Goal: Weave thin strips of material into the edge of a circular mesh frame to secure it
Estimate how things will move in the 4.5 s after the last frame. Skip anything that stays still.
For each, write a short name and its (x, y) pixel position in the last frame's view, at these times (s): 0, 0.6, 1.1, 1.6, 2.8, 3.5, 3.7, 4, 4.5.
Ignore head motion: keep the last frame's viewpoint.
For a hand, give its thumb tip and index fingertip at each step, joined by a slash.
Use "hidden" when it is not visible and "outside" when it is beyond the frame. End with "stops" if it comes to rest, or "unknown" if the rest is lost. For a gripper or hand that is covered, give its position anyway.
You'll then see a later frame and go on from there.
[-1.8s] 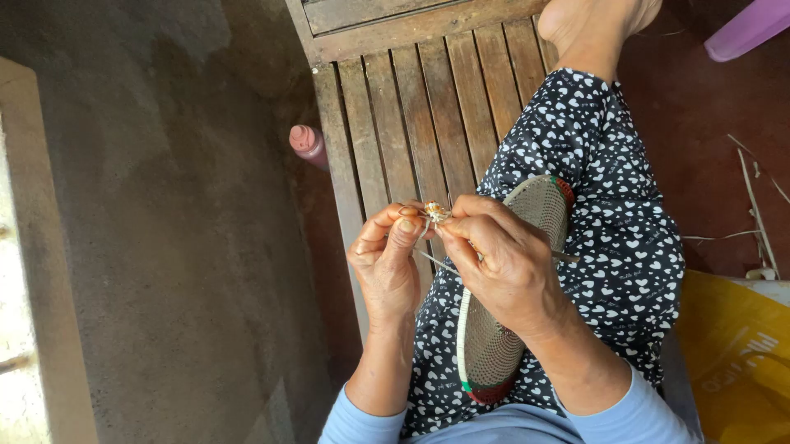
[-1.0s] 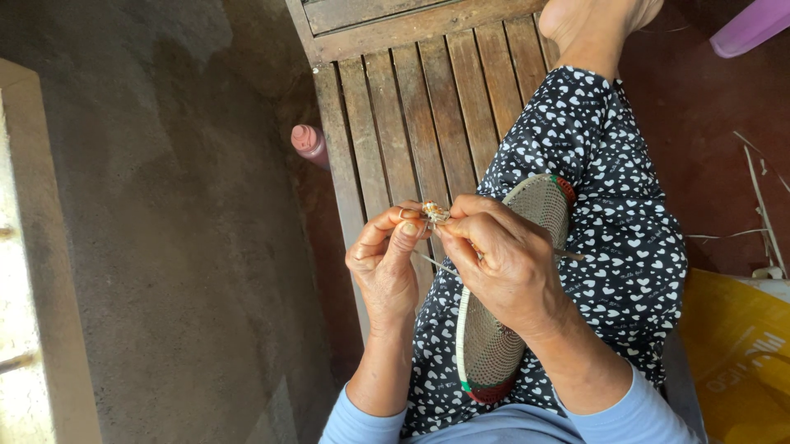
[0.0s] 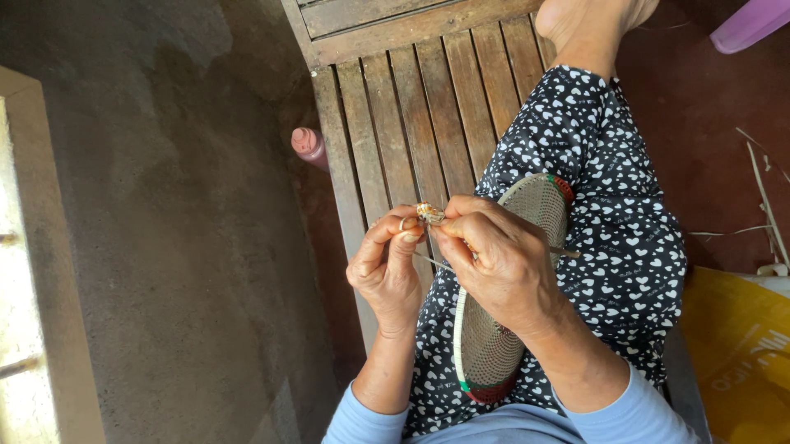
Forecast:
thin pale weaving strip: (426, 258) (422, 260) (426, 258) (418, 256) (416, 243) (417, 243) (423, 243) (414, 243) (415, 225)
left hand: (413, 226)/(414, 227) (414, 216)/(413, 211) (424, 219)/(417, 211) (409, 208)/(410, 208) (405, 200)/(412, 203) (408, 208)/(409, 204) (414, 209)/(410, 205) (391, 209)/(405, 208) (443, 238)/(428, 197)
right hand: (442, 215)/(447, 234) (439, 218)/(446, 231) (438, 219)/(440, 216) (439, 217)/(436, 217) (436, 212)/(439, 216) (438, 215)/(438, 214) (441, 215)/(439, 216) stops

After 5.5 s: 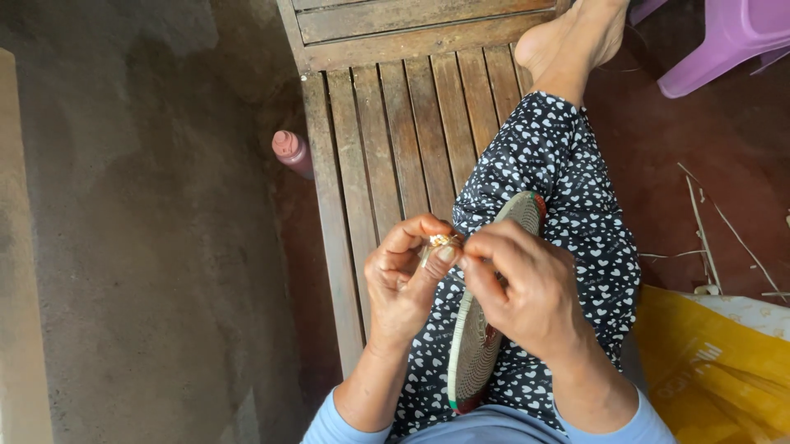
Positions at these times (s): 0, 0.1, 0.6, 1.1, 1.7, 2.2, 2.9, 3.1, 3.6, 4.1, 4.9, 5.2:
stick bundle with woven tip: (446, 242) (445, 237) (443, 243) (451, 245) (446, 249) (447, 252) (447, 253) (452, 255) (464, 268) (459, 268) (449, 265) (454, 261)
thin pale weaving strip: (426, 255) (450, 277) (415, 278) (434, 261) (439, 274) (438, 277) (432, 276) (441, 282) (468, 302) (461, 308) (443, 298) (449, 309)
left hand: (454, 249)/(446, 229) (449, 244)/(447, 222) (435, 250)/(440, 224) (445, 247)/(455, 226) (444, 251)/(449, 234) (441, 255)/(448, 236) (455, 268)/(455, 240) (458, 272)/(460, 240) (462, 277)/(469, 251) (455, 268)/(459, 243) (425, 259)/(444, 246) (443, 262)/(443, 253)
right hand: (474, 250)/(465, 261) (467, 246)/(465, 258) (454, 249)/(458, 256) (463, 257)/(464, 259) (458, 257)/(460, 247) (469, 259)/(460, 254) (470, 270)/(468, 251) (468, 286)/(453, 267) (479, 297)/(474, 287) (491, 293)/(479, 297) (466, 278)/(464, 263) (462, 276)/(461, 259)

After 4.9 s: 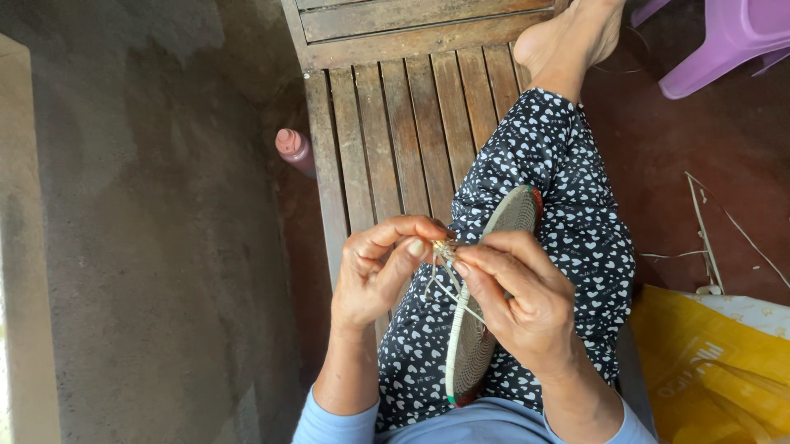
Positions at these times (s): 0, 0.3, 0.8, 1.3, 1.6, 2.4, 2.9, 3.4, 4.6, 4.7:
thin pale weaving strip: (439, 282) (446, 293) (421, 285) (419, 280) (418, 277) (428, 280) (435, 292) (440, 281) (451, 288) (455, 283)
left hand: (422, 244)/(441, 233) (440, 247)/(439, 239) (419, 239)/(425, 230) (423, 235)/(427, 226) (421, 234)/(432, 227) (440, 242)/(440, 227) (432, 238)/(437, 227) (442, 249)/(436, 224) (436, 267)/(447, 257) (444, 275)/(452, 257)
right hand: (462, 262)/(460, 248) (458, 261)/(457, 244) (456, 262)/(451, 238) (460, 262)/(452, 236) (456, 257)/(454, 245) (462, 254)/(456, 254) (456, 254)/(452, 251) (453, 251)/(448, 248) (460, 260)/(462, 267) (461, 262)/(463, 270)

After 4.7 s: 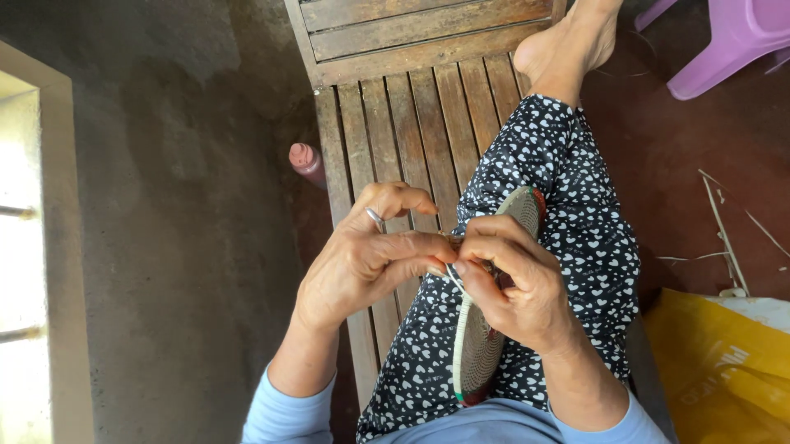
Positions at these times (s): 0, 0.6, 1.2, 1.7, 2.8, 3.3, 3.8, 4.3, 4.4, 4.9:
stick bundle with woven tip: (456, 243) (462, 249) (454, 252) (447, 248) (420, 236) stops
thin pale weaving strip: (453, 275) (464, 273) (456, 282) (426, 266) (399, 243) stops
left hand: (443, 268)/(450, 251) (459, 268)/(458, 251) (441, 273)/(437, 273) (450, 282)/(442, 270) (397, 252)/(394, 241) (396, 252)/(389, 246) (400, 254)/(393, 250) stops
right hand: (459, 257)/(461, 263) (473, 267)/(466, 263) (477, 278)/(470, 283) (468, 272)/(464, 272) (427, 241)/(432, 253) (424, 237)/(433, 253) (428, 237)/(437, 252) stops

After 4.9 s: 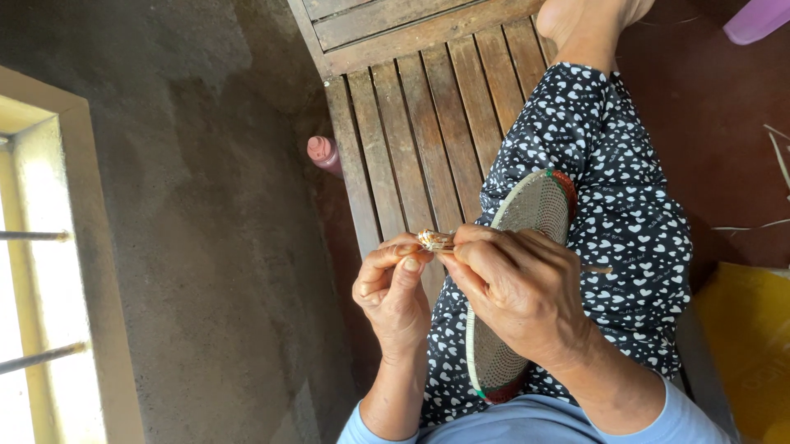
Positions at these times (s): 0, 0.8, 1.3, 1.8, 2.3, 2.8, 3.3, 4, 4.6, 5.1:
thin pale weaving strip: (417, 249) (409, 246) (428, 272) (425, 267) (427, 270) (428, 271) (432, 273) (433, 274) stops
left hand: (415, 260)/(409, 254) (423, 256)/(413, 249) (408, 258)/(408, 245) (413, 262)/(412, 253) (408, 263)/(409, 255) (407, 252)/(407, 239) (423, 277)/(423, 270) (415, 248)/(418, 242) (433, 236)/(432, 232) (430, 237)/(431, 231)
right hand: (444, 246)/(457, 258) (450, 245)/(450, 247) (449, 245)/(451, 245) (445, 245)/(448, 243) (448, 245)/(448, 250) (448, 252)/(443, 241) (439, 271)/(428, 261) (461, 258)/(443, 259) (478, 259)/(459, 246) (476, 251)/(451, 247)

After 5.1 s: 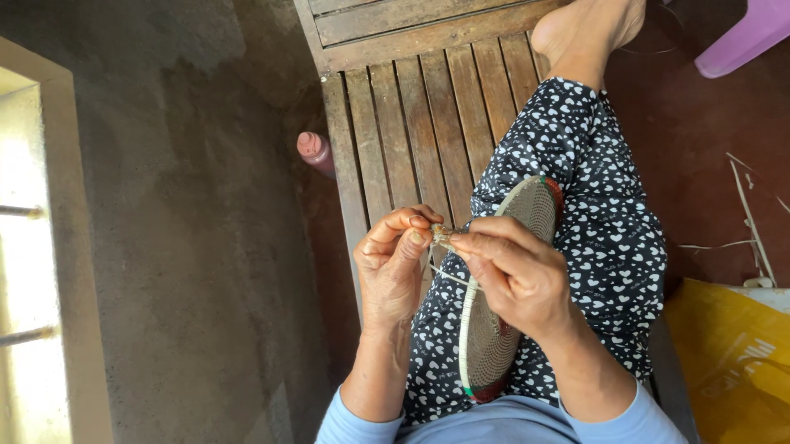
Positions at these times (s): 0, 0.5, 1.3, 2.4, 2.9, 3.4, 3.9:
stick bundle with woven tip: (443, 236) (432, 229) stops
thin pale weaving strip: (432, 264) (421, 258) (419, 252) (422, 254) (423, 254) (406, 228) (406, 226)
left hand: (426, 228)/(426, 223) (406, 227)/(407, 225) (406, 233)/(403, 228) (410, 231)/(406, 225) (414, 232)/(407, 226) (422, 235)/(415, 227) (413, 233)/(408, 230)
right hand: (472, 242)/(449, 236) (451, 238)/(437, 238) (438, 228)/(438, 233) stops

